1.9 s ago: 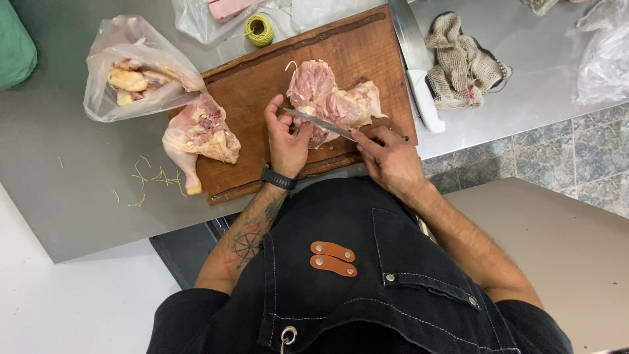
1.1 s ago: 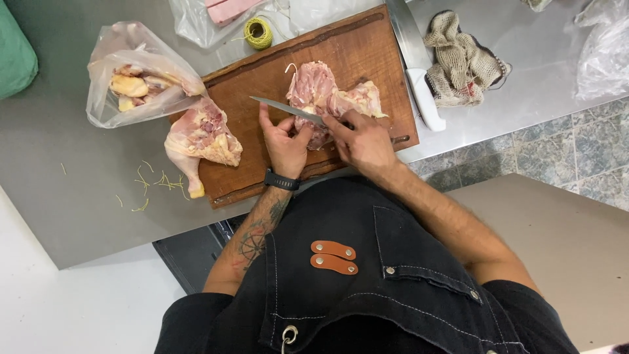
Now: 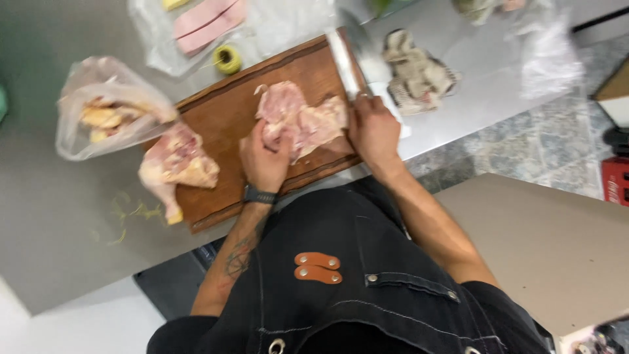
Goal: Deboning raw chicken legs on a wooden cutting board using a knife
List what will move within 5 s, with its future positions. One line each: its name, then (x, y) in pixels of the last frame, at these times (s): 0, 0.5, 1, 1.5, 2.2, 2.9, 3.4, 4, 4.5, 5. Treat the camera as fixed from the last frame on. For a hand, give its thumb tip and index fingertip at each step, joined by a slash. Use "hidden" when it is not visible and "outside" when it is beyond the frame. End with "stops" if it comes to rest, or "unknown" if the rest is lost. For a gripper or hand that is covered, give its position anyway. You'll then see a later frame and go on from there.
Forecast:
boning knife with dark handle: (352, 87) (342, 97) stops
chef's knife with white handle: (374, 75) (377, 66) (312, 125) (299, 136) (298, 157) (302, 156) (294, 152) (301, 152) (307, 135) (283, 119)
deboned raw chicken leg: (298, 120) (301, 120) (291, 128) (294, 130) (299, 131) (297, 131) (294, 128) (288, 127) (280, 128) (276, 135)
left hand: (288, 138)/(266, 122) (281, 136)/(275, 128) (278, 146)/(254, 128) (283, 146)/(251, 129) (284, 144)/(256, 150) (284, 146)/(255, 147) (278, 151)/(258, 152) (289, 161)/(284, 158) (295, 157)/(282, 150) (287, 158)/(279, 154)
right hand: (351, 111)/(356, 102) (393, 116)/(396, 78) (327, 143)/(324, 130) (312, 151)/(303, 136) (319, 162)/(316, 152) (324, 158)/(321, 153) (319, 155)/(321, 148) (324, 158)/(328, 150) (341, 135)/(336, 131) (313, 109)/(304, 101)

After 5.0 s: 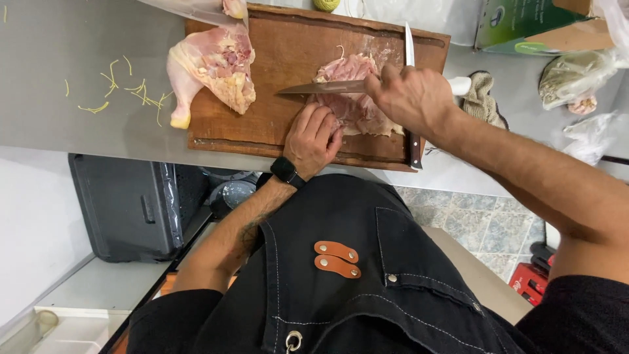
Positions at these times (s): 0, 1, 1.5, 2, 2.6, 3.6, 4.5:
chef's knife with white handle: (362, 87) (395, 51) (395, 44) (388, 125) (340, 133) (298, 141) (298, 134)
left hand: (337, 126)/(333, 118) (335, 127)/(326, 118) (335, 123)/(327, 121) (319, 98)/(313, 95) (311, 133)/(312, 133) (338, 104)/(375, 90) (293, 97)/(277, 96)
right hand: (392, 94)/(387, 82) (460, 43)/(425, 37) (416, 53)/(430, 37) (397, 152)/(386, 110) (333, 145)/(339, 103) (293, 156)/(313, 121) (292, 176)/(304, 136)

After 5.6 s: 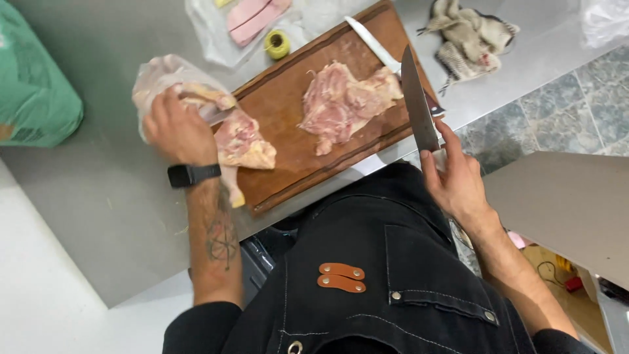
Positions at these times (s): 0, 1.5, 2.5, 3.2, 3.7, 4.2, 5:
chef's knife with white handle: (424, 126) (458, 47) (459, 65) (358, 107) (356, 106) (357, 104) (348, 102)
deboned raw chicken leg: (344, 101) (332, 79) (334, 102) (320, 110) stops
left hand: (193, 109)/(175, 88) (346, 116)/(320, 116) (292, 98)/(292, 94) (339, 144)/(331, 151) (317, 120)/(301, 106) (293, 132)/(274, 116) (339, 148)/(336, 139)
right hand: (423, 158)/(435, 122) (424, 86)/(415, 63) (480, 100)/(479, 71) (365, 122)/(358, 91) (365, 120)/(356, 93) (368, 116)/(359, 89) (359, 119)/(349, 91)

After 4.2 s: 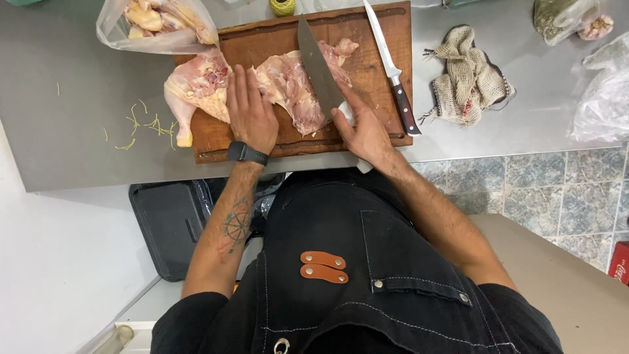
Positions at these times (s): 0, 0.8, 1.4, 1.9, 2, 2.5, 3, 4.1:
chef's knife with white handle: (330, 93) (323, 88) (342, 86) (309, 96) (310, 102) (319, 126) (309, 109) (301, 151)
deboned raw chicken leg: (300, 85) (295, 85) (299, 84) (306, 80) (306, 83) (306, 85) (304, 83) (292, 96)
left hand: (264, 95)/(249, 70) (302, 130)/(303, 121) (308, 117)/(304, 98) (303, 107)/(279, 72) (302, 104)/(282, 71) (301, 102)/(282, 69) (298, 101)/(281, 69) (226, 89)/(213, 60)
right hand: (335, 110)/(339, 79) (327, 110)/(330, 78) (342, 103)/(347, 67) (315, 117)/(317, 87) (315, 124)/(319, 95) (326, 150)/(327, 119) (313, 127)/(314, 98) (310, 187)/(299, 153)

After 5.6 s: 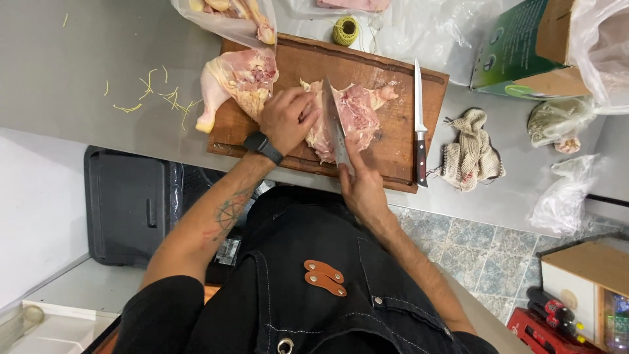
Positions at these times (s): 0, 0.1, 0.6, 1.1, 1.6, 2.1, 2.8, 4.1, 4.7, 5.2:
chef's knife with white handle: (339, 146) (341, 143) (337, 141) (344, 118) (332, 147) (387, 140) (470, 195) (387, 154) (349, 139) (346, 159)
deboned raw chicken leg: (342, 116) (343, 115) (345, 114) (338, 114) (341, 117) (341, 124) (358, 137) (353, 113) (361, 114) (359, 113)
left hand: (318, 110)/(314, 98) (314, 105)/(310, 96) (311, 106)/(308, 100) (300, 102)/(300, 94) (307, 123)/(304, 115) (295, 95)/(298, 93) (360, 133)/(356, 122) (303, 135)/(288, 136) (321, 156)/(311, 154) (330, 139)/(320, 103)
right hand: (341, 170)/(345, 139) (341, 169)/(346, 138) (341, 172)/(341, 144) (338, 148)/(344, 116) (336, 170)/(335, 143) (376, 168)/(394, 138) (446, 216)/(474, 200) (379, 174)/(386, 144) (347, 156)/(355, 128) (340, 175)/(349, 145)

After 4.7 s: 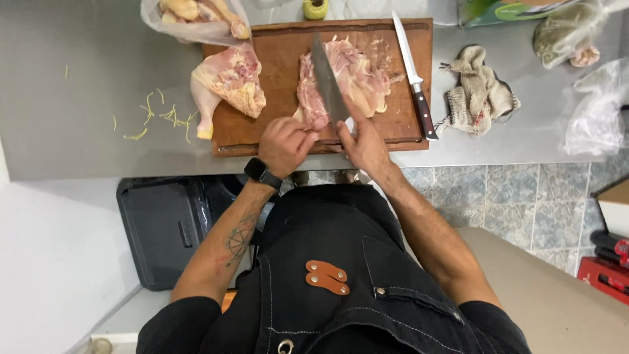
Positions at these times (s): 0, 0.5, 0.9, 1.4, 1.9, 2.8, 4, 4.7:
chef's knife with white handle: (336, 106) (336, 128) (339, 151) (336, 178) (346, 205) (405, 140) (527, 100) (527, 100)
deboned raw chicken leg: (344, 81) (345, 83) (341, 81) (338, 85) (338, 85) (344, 83) (332, 106) (323, 90)
left hand: (316, 134)/(307, 135) (323, 116)/(304, 83) (320, 115)/(303, 82) (301, 109)/(300, 79) (291, 127)/(295, 118) (322, 68)/(308, 54) (323, 99)/(323, 91) (317, 69)/(318, 57)
right hand: (340, 127)/(342, 96) (339, 147)/(342, 116) (341, 168)/(343, 136) (335, 205)/(333, 173) (350, 233)/(353, 207) (389, 170)/(399, 156) (353, 107)/(357, 98) (360, 73)/(362, 63)

